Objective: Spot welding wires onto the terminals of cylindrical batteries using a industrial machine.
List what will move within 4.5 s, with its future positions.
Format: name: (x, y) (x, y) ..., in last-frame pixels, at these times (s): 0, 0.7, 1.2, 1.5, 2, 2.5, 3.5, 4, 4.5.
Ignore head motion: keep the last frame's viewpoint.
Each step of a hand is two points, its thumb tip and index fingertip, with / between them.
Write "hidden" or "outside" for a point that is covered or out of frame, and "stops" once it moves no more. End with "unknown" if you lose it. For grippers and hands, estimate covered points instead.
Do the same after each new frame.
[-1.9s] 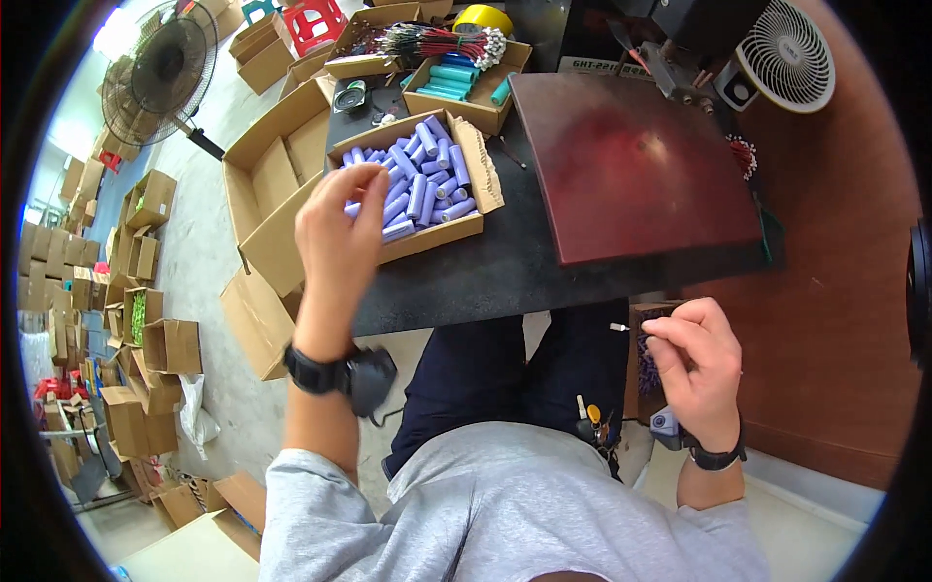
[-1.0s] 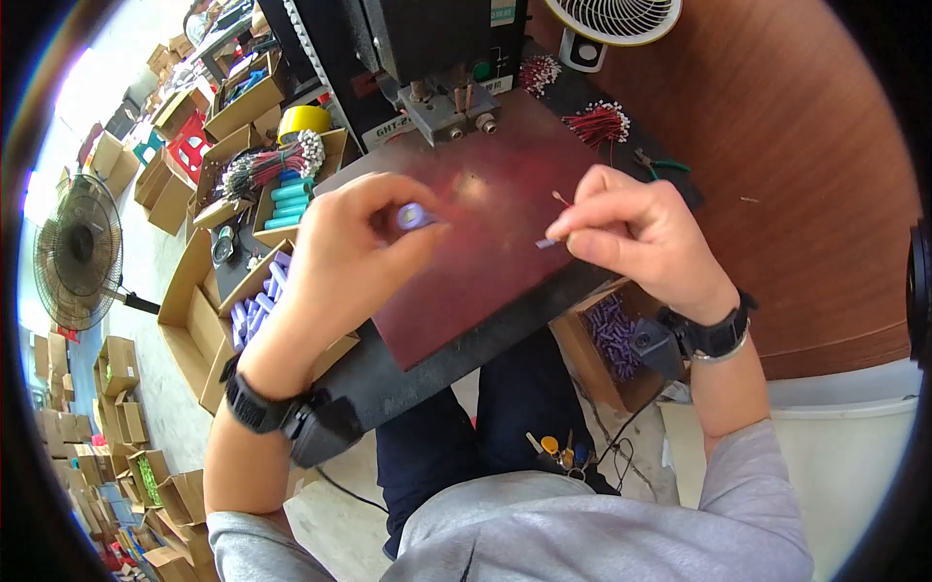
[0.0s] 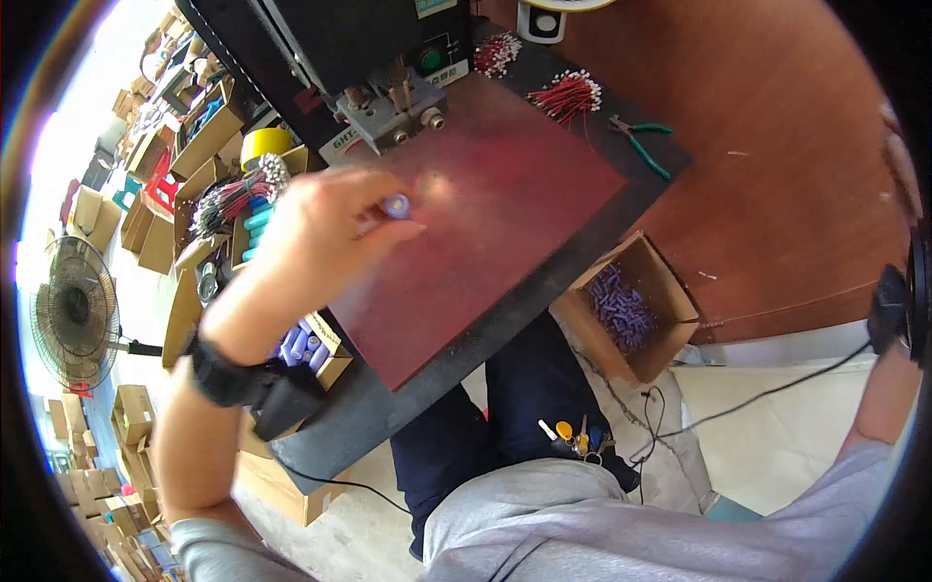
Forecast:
purple cylindrical battery: (395, 207) (422, 177) stops
red and black wire lead with white connector: (579, 183) (511, 195) stops
left hand: (394, 226)/(389, 190) (435, 196)/(421, 170) (431, 190)/(419, 163) (432, 190)/(419, 168) stops

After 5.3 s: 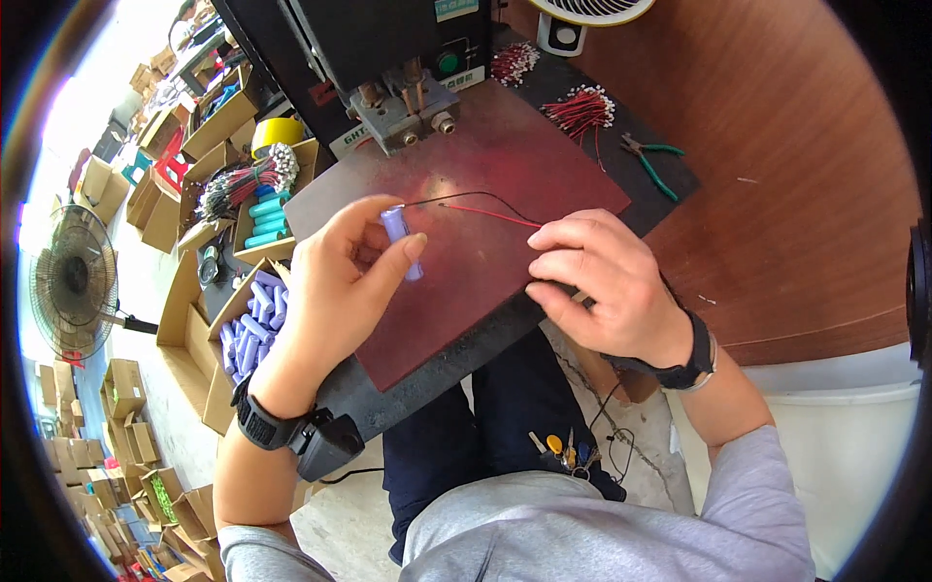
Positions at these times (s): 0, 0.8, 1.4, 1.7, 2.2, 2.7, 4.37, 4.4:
purple cylindrical battery: (402, 242) (417, 199) (431, 174) stops
red and black wire lead with white connector: (502, 211) (577, 212) (505, 216) (503, 210) stops
left hand: (413, 236)/(399, 244) (440, 221)/(424, 209) (453, 189)/(424, 192) (453, 183)/(428, 182) (451, 183)/(428, 185) (453, 181)/(424, 190) (446, 186)/(419, 188) (446, 186)/(420, 188)
right hand: (539, 280)/(544, 261) (610, 152)/(602, 159) (473, 146)/(471, 147) (479, 139)/(479, 143) (481, 137)/(481, 144) (483, 140)/(484, 144) (478, 146)/(478, 151) (477, 146)/(478, 151)

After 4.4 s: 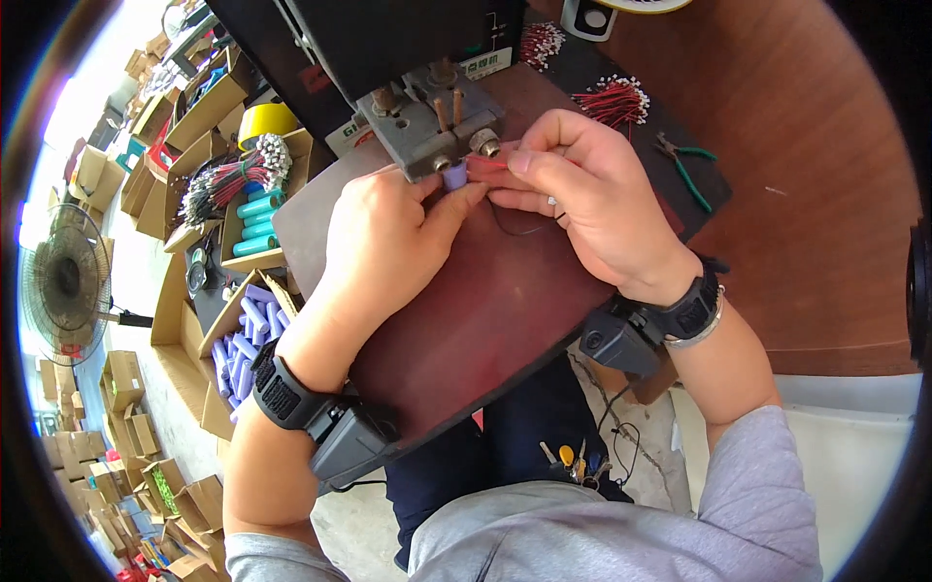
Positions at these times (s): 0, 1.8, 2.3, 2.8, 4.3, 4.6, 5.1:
left hand: (471, 198)/(438, 196) (434, 185)/(421, 176) (424, 174)/(405, 166) (420, 177)/(403, 165) (362, 284)/(363, 270) (384, 277)/(382, 250) (390, 217)/(394, 191)
right hand: (517, 155)/(516, 160) (567, 457)/(565, 454) (546, 463)/(544, 457) (557, 466)/(555, 459) (528, 462)/(527, 460) (544, 433)/(545, 431) (632, 390)/(635, 392)

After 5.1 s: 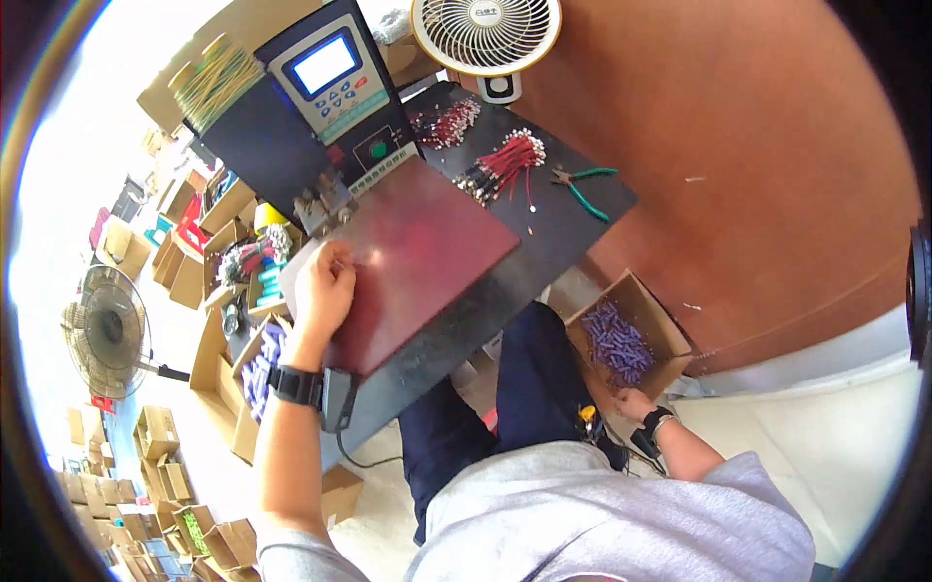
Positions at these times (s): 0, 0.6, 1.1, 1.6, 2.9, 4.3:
purple cylindrical battery: hidden hidden hidden hidden (312, 285) (340, 295)
red and black wire lead with white connector: (529, 192) (529, 192) (529, 192) (529, 192) (529, 192) (519, 211)
left hand: (342, 267)/(344, 252) (303, 395)/(302, 382) (288, 410)/(282, 402) (237, 402)/(235, 398) (306, 296)/(301, 278) (337, 300)/(330, 280)
right hand: (608, 401)/(615, 403) (618, 408)/(624, 407) (618, 348)/(618, 341) (585, 373)/(585, 363) (565, 258)/(561, 251) (541, 199)/(537, 197)

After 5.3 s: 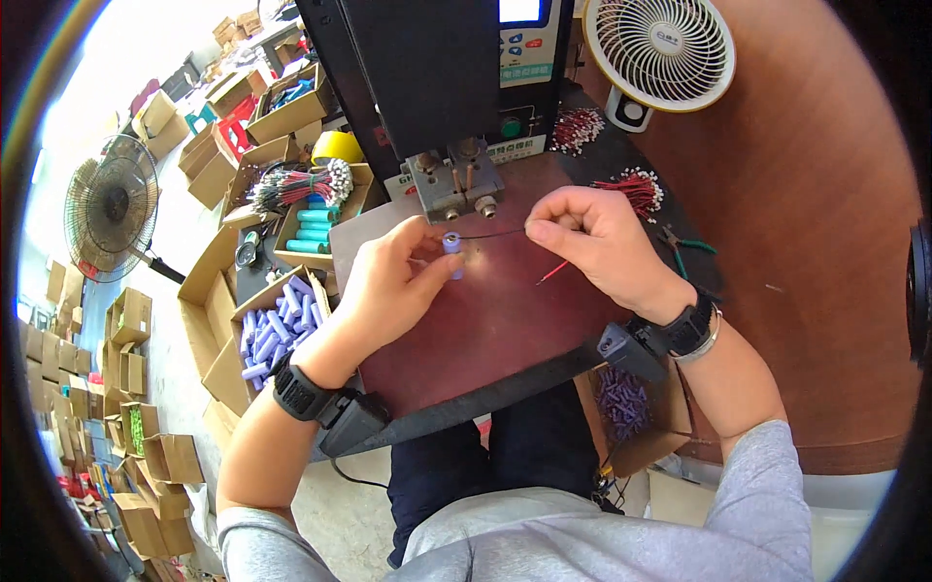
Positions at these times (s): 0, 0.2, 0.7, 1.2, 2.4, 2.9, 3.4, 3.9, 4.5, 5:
purple cylindrical battery: (453, 255) (469, 246) (473, 291) (494, 300) (462, 233) stops
red and black wire lead with white connector: (548, 256) (538, 262) (529, 241) (525, 283) (531, 265) stops
left hand: (454, 262)/(441, 242) (471, 250)/(458, 229) (475, 296)/(469, 267) (495, 315)/(487, 287) (461, 246)/(452, 229) (465, 250)/(452, 231) (467, 250)/(456, 230) (465, 250)/(456, 229) (465, 248)/(448, 233) (469, 256)/(459, 233)
right hand: (535, 232)/(535, 229) (522, 224)/(522, 223) (555, 239)/(555, 233) (533, 283)/(528, 274) (487, 225)/(487, 232) (489, 227)/(489, 233) stops

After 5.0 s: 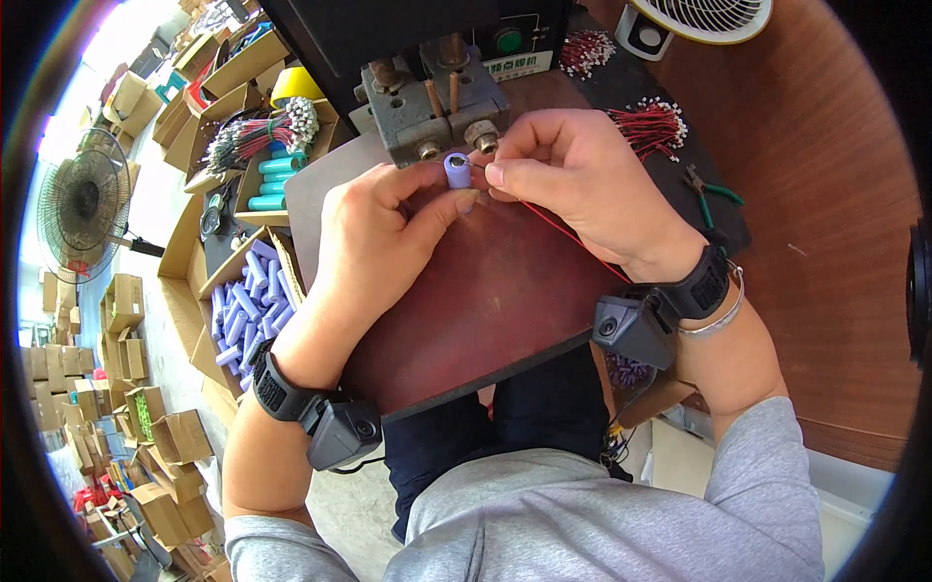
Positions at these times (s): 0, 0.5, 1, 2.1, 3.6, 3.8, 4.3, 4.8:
purple cylindrical battery: (457, 172) (455, 179) (456, 176) (439, 187) (454, 179) stops
red and black wire lead with white connector: (550, 223) (556, 226) (552, 226) (517, 198) (497, 163) (499, 156) stops
left hand: (465, 201)/(450, 171) (457, 202)/(445, 174) (457, 201)/(444, 177) (451, 213)/(434, 180) (475, 202)/(444, 195) (473, 197)/(440, 195) (478, 191)/(446, 196) (477, 194)/(440, 203)
right hand: (495, 172)/(491, 175) (492, 176)/(493, 181) (492, 176)/(491, 181) (552, 211)/(549, 182) (526, 161)/(514, 165) (524, 142)/(510, 152) (534, 138)/(525, 148) (529, 140)/(517, 148)

